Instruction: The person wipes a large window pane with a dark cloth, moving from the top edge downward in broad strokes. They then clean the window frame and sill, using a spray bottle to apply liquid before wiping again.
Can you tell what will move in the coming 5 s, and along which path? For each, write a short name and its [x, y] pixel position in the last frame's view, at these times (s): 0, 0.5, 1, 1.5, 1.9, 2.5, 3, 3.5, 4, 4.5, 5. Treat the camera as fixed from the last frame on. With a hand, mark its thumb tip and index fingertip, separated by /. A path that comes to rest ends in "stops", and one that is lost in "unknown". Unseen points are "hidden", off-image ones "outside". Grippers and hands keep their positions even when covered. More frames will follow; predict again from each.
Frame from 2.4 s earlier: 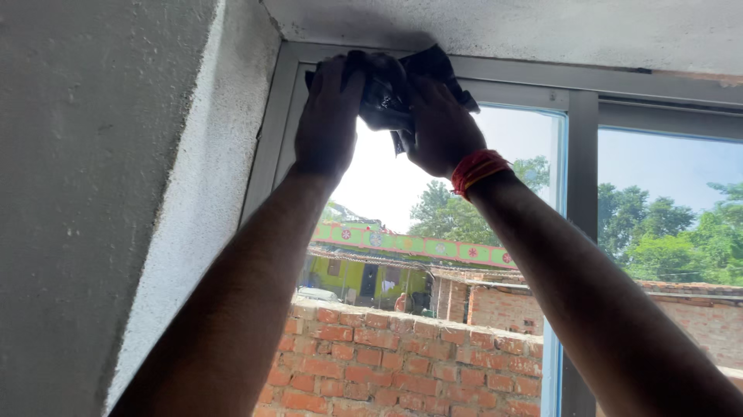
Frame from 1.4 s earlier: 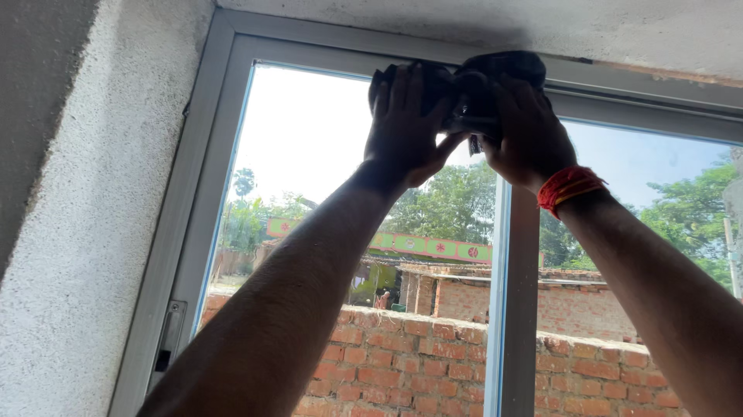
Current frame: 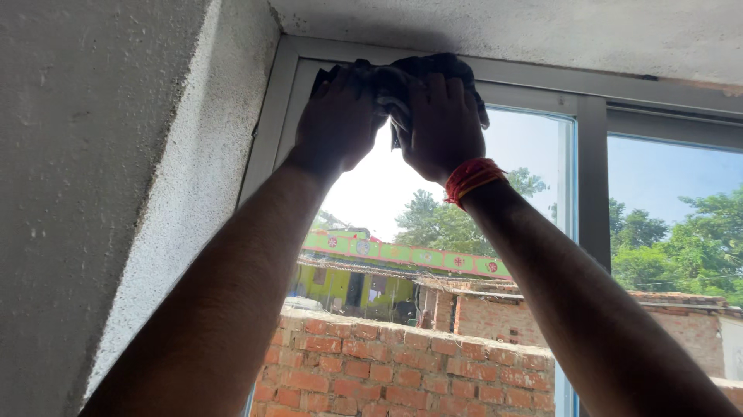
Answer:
dark cloth: [395, 89] [384, 100] [454, 103] [525, 128] [534, 167] [549, 129] [536, 141] [530, 146] [489, 155] [458, 146] [421, 142]
left hand: [386, 112]/[368, 70] [379, 126]/[365, 83] [455, 125]/[439, 79] [528, 155]/[512, 105] [543, 212]/[528, 146] [550, 155]/[538, 101] [535, 171]/[528, 116] [529, 170]/[519, 113] [480, 183]/[477, 132] [452, 174]/[448, 124] [412, 169]/[408, 118]
right hand: [397, 115]/[414, 83] [392, 137]/[398, 92] [457, 135]/[467, 87] [525, 165]/[518, 145] [536, 204]/[516, 191] [545, 163]/[551, 116] [537, 176]/[538, 128] [527, 180]/[541, 131] [490, 188]/[500, 141] [455, 177]/[471, 127] [428, 188]/[429, 126]

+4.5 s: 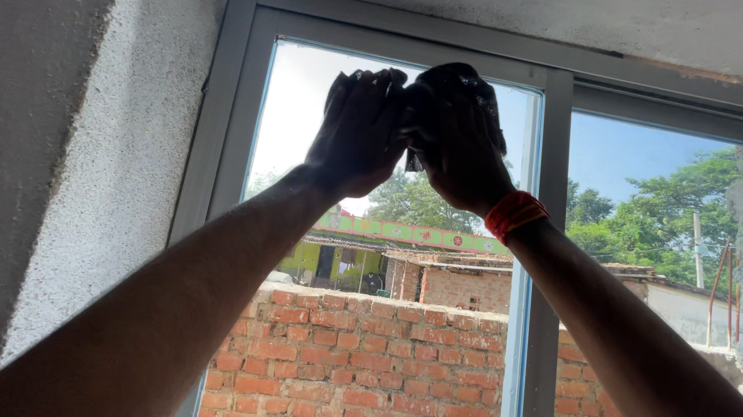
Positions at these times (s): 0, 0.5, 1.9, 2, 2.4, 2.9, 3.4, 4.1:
dark cloth: [413, 109] [376, 105] [328, 76] [322, 74] [325, 90] [397, 92] [451, 103] [503, 100]
left hand: [408, 139]/[403, 85] [367, 134]/[363, 78] [308, 83]/[305, 72] [301, 83]/[299, 73] [311, 109]/[307, 67] [405, 134]/[385, 69] [446, 146]/[441, 93] [506, 150]/[499, 83]
right hand: [411, 143]/[427, 90] [384, 154]/[384, 87] [326, 111]/[329, 51] [321, 111]/[321, 50] [343, 128]/[331, 63] [406, 131]/[404, 70] [460, 143]/[461, 86] [508, 137]/[485, 124]

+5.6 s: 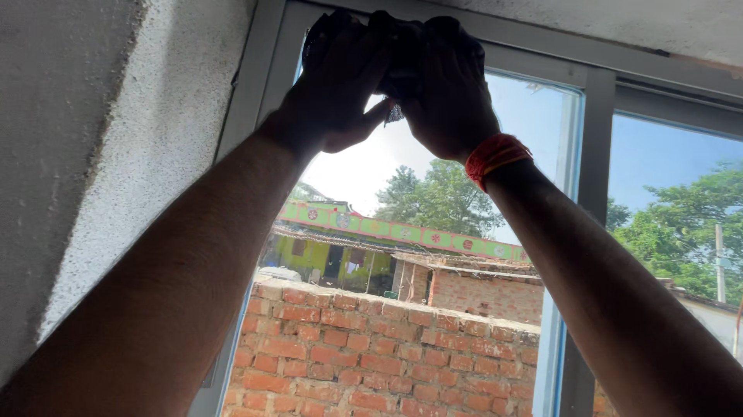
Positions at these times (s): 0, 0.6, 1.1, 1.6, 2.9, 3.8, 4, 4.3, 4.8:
dark cloth: [397, 56] [362, 82] [394, 113] [496, 108] [545, 124] [528, 101] [508, 97] [457, 87] [399, 86]
left hand: [393, 109]/[392, 32] [360, 121]/[346, 63] [393, 150]/[382, 92] [490, 149]/[488, 87] [549, 174]/[549, 107] [519, 146]/[526, 84] [503, 135]/[514, 76] [456, 119]/[463, 72] [398, 112]/[399, 58]
right hand: [396, 90]/[403, 31] [362, 120]/[366, 65] [393, 145]/[381, 100] [501, 141]/[484, 111] [543, 170]/[535, 137] [509, 149]/[514, 126] [487, 141]/[487, 123] [444, 130]/[440, 93] [388, 124]/[407, 76]

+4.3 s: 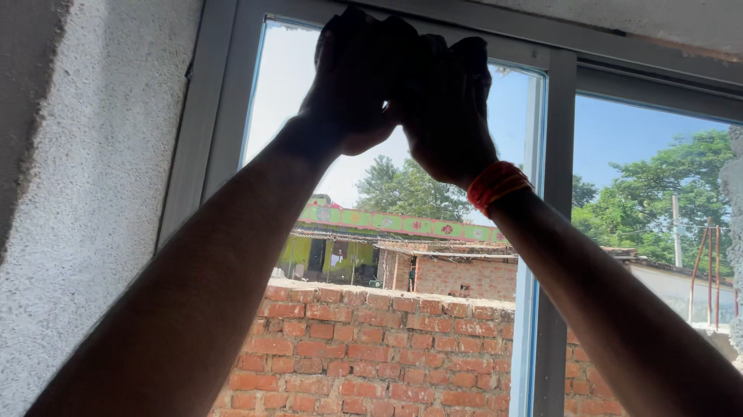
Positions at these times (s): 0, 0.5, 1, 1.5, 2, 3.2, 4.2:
dark cloth: [411, 63] [351, 63] [311, 93] [315, 144] [381, 73] [489, 94] [498, 121]
left hand: [413, 96]/[416, 46] [353, 92]/[349, 33] [304, 130]/[294, 65] [316, 185]/[301, 119] [382, 119]/[368, 46] [489, 138]/[491, 78] [491, 162]/[497, 110]
right hand: [401, 108]/[394, 69] [344, 105]/[359, 52] [299, 138]/[321, 72] [317, 187]/[316, 113] [371, 104]/[373, 74] [499, 130]/[481, 104] [506, 156]/[488, 137]

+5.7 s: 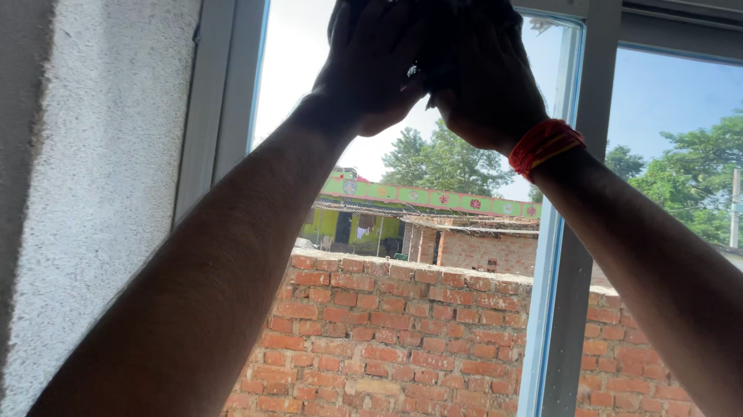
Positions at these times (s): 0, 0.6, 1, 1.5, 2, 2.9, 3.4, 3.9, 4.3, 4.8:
dark cloth: [430, 29] [357, 24] [336, 46] [372, 56] [468, 72] [548, 211] [585, 84] [583, 107] [571, 172] [495, 80]
left hand: [428, 80]/[427, 14] [358, 70]/outside [332, 80]/[319, 15] [385, 93]/[356, 27] [462, 127]/[455, 53] [526, 234]/[552, 192] [580, 123]/[608, 51] [591, 161]/[619, 83] [573, 205]/[593, 131] [486, 114]/[496, 48]
right hand: [433, 85]/[443, 7] [356, 74]/[380, 3] [335, 89]/[354, 25] [374, 88]/[363, 18] [473, 106]/[462, 52] [540, 268]/[566, 197] [575, 143]/[575, 106] [586, 173]/[575, 126] [556, 226]/[575, 157] [476, 125]/[485, 66]

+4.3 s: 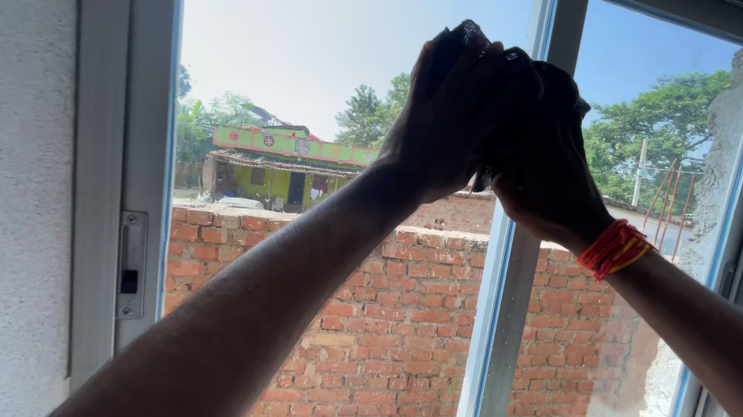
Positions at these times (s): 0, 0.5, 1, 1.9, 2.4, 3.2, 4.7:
dark cloth: [509, 102] outside outside [244, 121] [247, 48] [375, 131] [491, 214]
left hand: [510, 139]/[531, 55] [429, 42]/outside [317, 28]/outside [250, 164]/[212, 88] [257, 101]/[219, 9] [364, 167]/[360, 90] [483, 265]/[502, 191]
right hand: [493, 159]/[512, 83] [417, 51]/outside [332, 48]/outside [232, 181]/[231, 81] [245, 102]/outside [367, 193]/[373, 92] [480, 279]/[503, 205]

